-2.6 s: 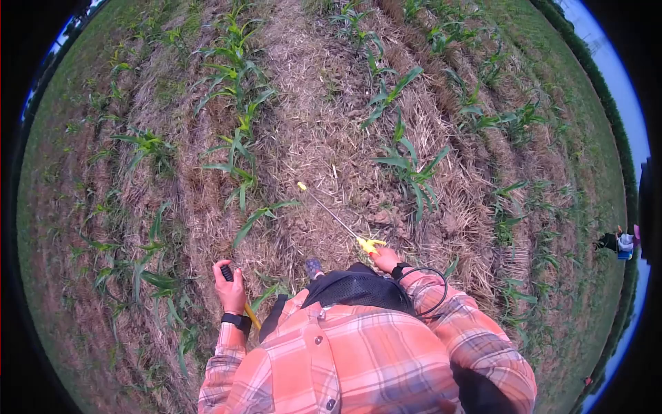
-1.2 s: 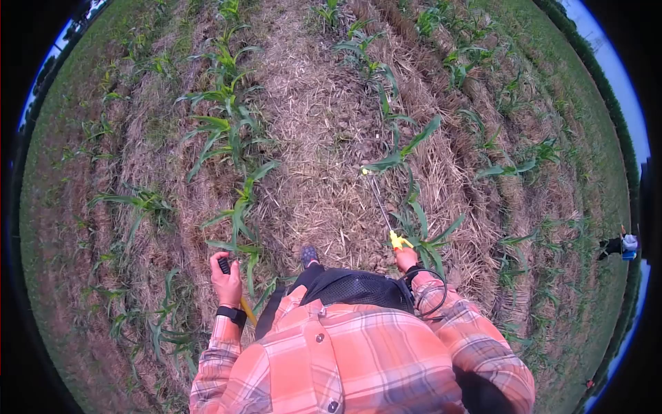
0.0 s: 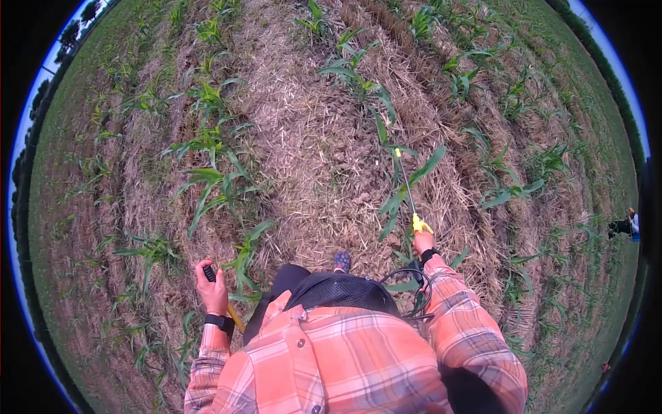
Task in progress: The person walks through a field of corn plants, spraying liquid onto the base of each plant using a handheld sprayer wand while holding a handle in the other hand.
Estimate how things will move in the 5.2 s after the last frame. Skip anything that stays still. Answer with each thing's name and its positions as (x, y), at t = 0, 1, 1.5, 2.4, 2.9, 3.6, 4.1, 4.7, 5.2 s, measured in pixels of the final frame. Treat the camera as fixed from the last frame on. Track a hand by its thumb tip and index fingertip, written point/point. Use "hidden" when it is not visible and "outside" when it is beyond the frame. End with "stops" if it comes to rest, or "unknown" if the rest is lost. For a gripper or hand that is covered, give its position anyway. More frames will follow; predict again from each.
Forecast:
yellow and metal sprayer wand: (411, 199) (276, 178) (358, 116) (247, 97) (311, 60) (304, 48) (247, 39) (317, 24) (283, 17)
yellow pump handle with black grip: (212, 277) (174, 212) (182, 132) (179, 100) (195, 54) (189, 47) (186, 35) (205, 13) outside
left hand: (218, 272)/(210, 266) (180, 207)/(174, 202) (189, 130)/(185, 124) (185, 97)/(181, 94) (201, 52)/(198, 49) (195, 45)/(192, 43) (191, 34)/(189, 32) (209, 13)/(206, 11) outside
right hand: (416, 231)/(415, 240) (308, 196)/(316, 201) (367, 138)/(367, 147) (276, 95)/(284, 101) (324, 72)/(327, 77) (313, 57)/(316, 61) (267, 37)/(274, 41) (323, 31)/(325, 35) (293, 21)/(295, 24)

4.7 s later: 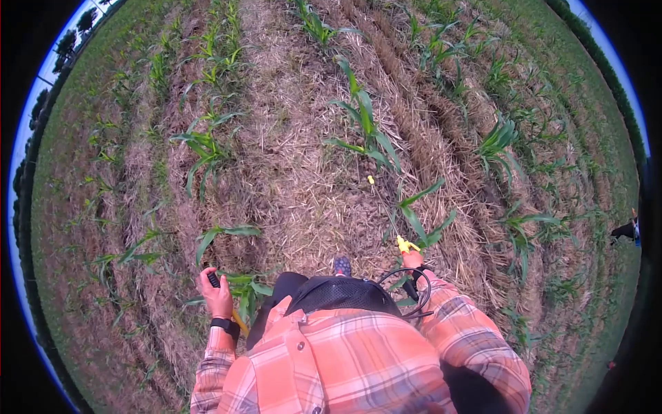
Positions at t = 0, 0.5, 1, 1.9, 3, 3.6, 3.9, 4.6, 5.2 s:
yellow and metal sprayer wand: (392, 221) (340, 207) (286, 193) (290, 138) (324, 75) (248, 79) (281, 56) (333, 37) (253, 33)
yellow pump handle with black grip: (216, 284) (183, 264) (178, 223) (173, 160) (197, 105) (155, 72) (197, 63) (205, 53) (183, 41)
left hand: (222, 278)/(215, 273) (192, 259)/(182, 248) (180, 225)/(179, 206) (175, 166)/(171, 147) (204, 100)/(200, 102) (160, 68)/(156, 72) (203, 60)/(200, 62) (210, 51)/(207, 52) (188, 39)/(187, 40)
right hand: (404, 251)/(405, 257) (364, 241)/(367, 249) (317, 218)/(323, 226) (314, 159)/(320, 166) (335, 92)/(337, 99) (273, 79)/(280, 85) (297, 64)/(300, 70) (336, 49)/(333, 52) (264, 36)/(268, 40)

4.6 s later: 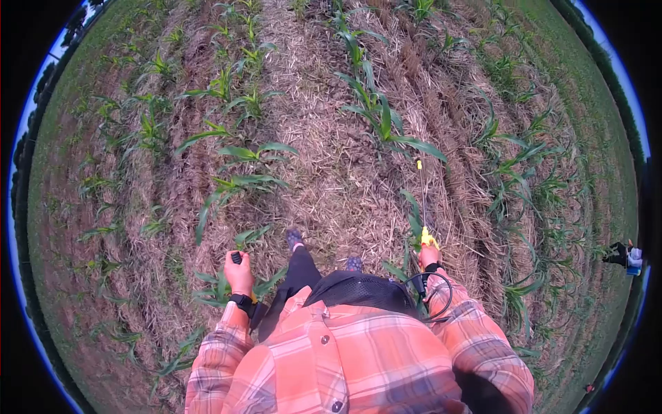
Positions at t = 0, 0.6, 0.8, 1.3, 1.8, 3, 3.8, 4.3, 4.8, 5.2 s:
yellow and metal sprayer wand: (424, 212) (301, 163) (287, 162) (362, 111) (376, 83) (318, 54) (321, 29) (257, 23) (312, 14) outside
yellow pump handle with black grip: (238, 261) (184, 211) (183, 195) (188, 131) (197, 104) (206, 38) (199, 26) (196, 21) outside outside
left hand: (245, 254)/(241, 256) (193, 204)/(190, 206) (193, 189)/(190, 190) (198, 125)/(195, 126) (207, 99)/(204, 100) (214, 36)/(212, 36) (207, 24)/(204, 24) (203, 19)/(201, 20) outside outside
right hand: (424, 242)/(420, 251) (325, 193)/(330, 201) (316, 188)/(321, 194) (377, 135)/(382, 143) (389, 103)/(394, 110) (330, 66)/(334, 73) (328, 39)/(330, 44) (276, 23)/(281, 27) (319, 21)/(321, 25) outside/(350, 5)

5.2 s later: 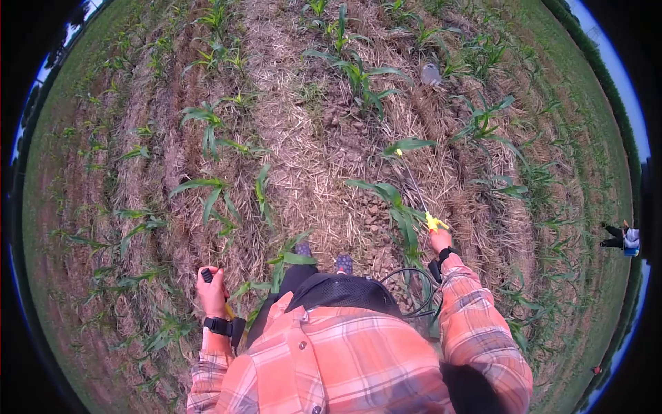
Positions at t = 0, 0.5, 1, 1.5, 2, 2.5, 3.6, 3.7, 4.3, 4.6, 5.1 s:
yellow and metal sprayer wand: (420, 197) (322, 191) (290, 176) (381, 132) (337, 115) (250, 109) (292, 62) (281, 61) (302, 48) (332, 36) (303, 35)
yellow pump handle with black grip: (209, 278) (186, 241) (177, 203) (192, 136) (182, 113) (170, 98) (186, 50) (187, 46) (206, 36) (209, 41) (186, 6)
left hand: (219, 271)/(215, 272) (196, 235)/(193, 235) (187, 197)/(183, 198) (202, 132)/(199, 134) (192, 109)/(189, 110) (178, 94)/(175, 95) (194, 47)/(191, 48) (196, 44)/(193, 45) (212, 34)/(210, 34) (212, 39)/(210, 37) (193, 5)/(189, 5)
right hand: (432, 229)/(434, 235) (348, 217)/(356, 222) (323, 193)/(331, 198) (388, 159)/(389, 166) (349, 135)/(354, 143) (281, 109)/(289, 116) (307, 71)/(313, 78) (298, 68)/(305, 75) (315, 55)/(320, 61) (339, 47)/(341, 52) (312, 41)/(315, 46)

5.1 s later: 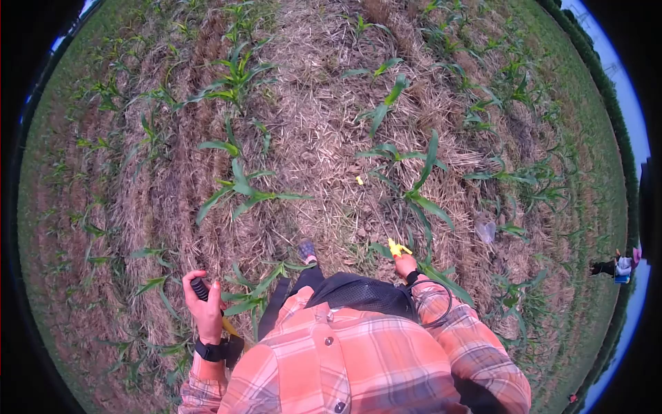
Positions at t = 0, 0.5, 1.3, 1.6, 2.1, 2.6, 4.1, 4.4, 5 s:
yellow and metal sprayer wand: (383, 225) (302, 213) (402, 158) (410, 156) (316, 118) (310, 96) (286, 45) (320, 43) (378, 33)
yellow pump handle with black grip: (204, 294) (225, 233) (230, 159) (202, 138) (219, 112) (215, 81) (213, 7) (233, 11) outside
left hand: (215, 282)/(204, 271) (233, 229)/(228, 222) (236, 154)/(230, 146) (213, 130)/(201, 120) (224, 107)/(221, 105) (221, 77)/(217, 74) (220, 5)/(215, 3) (236, 10)/(234, 6) outside
right hand: (396, 254)/(398, 262) (337, 240)/(343, 243) (407, 184)/(407, 193) (411, 180)/(412, 187) (340, 134)/(347, 142) (334, 109)/(340, 118) (312, 48)/(318, 55) (337, 51)/(342, 57) (379, 44)/(378, 47)

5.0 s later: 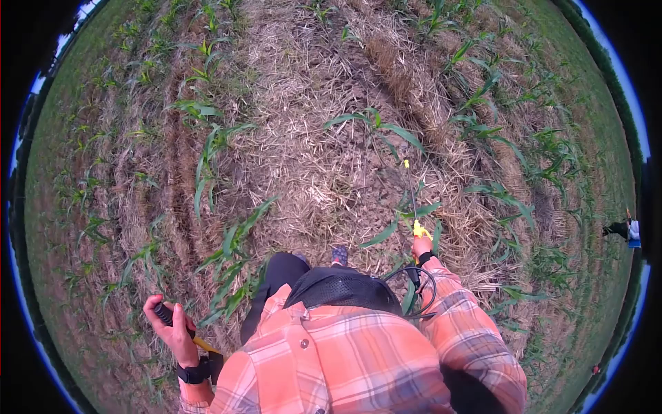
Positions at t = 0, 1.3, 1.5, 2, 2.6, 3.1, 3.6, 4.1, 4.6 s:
yellow and metal sprayer wand: (414, 206) (282, 145) (324, 120) (389, 96) (255, 90) (259, 79) (351, 50) (327, 37) (234, 34)
yellow pump handle with black grip: (172, 320) (171, 164) (185, 140) (142, 101) (174, 94) (172, 70) (185, 28) (195, 30) (170, 16)
left hand: (177, 301)/(163, 293) (176, 159)/(171, 152) (189, 136)/(185, 129) (155, 96)/(146, 89) (179, 91)/(175, 87) (177, 67)/(174, 64) (190, 27)/(187, 24) (200, 29)/(196, 26) (176, 14)/(172, 14)
right hand: (416, 235)/(414, 243) (308, 161)/(317, 170) (343, 144)/(347, 153) (390, 121)/(388, 127) (282, 97)/(290, 104) (285, 84)/(291, 90) (355, 66)/(353, 70) (333, 48)/(334, 55) (259, 28)/(265, 34)

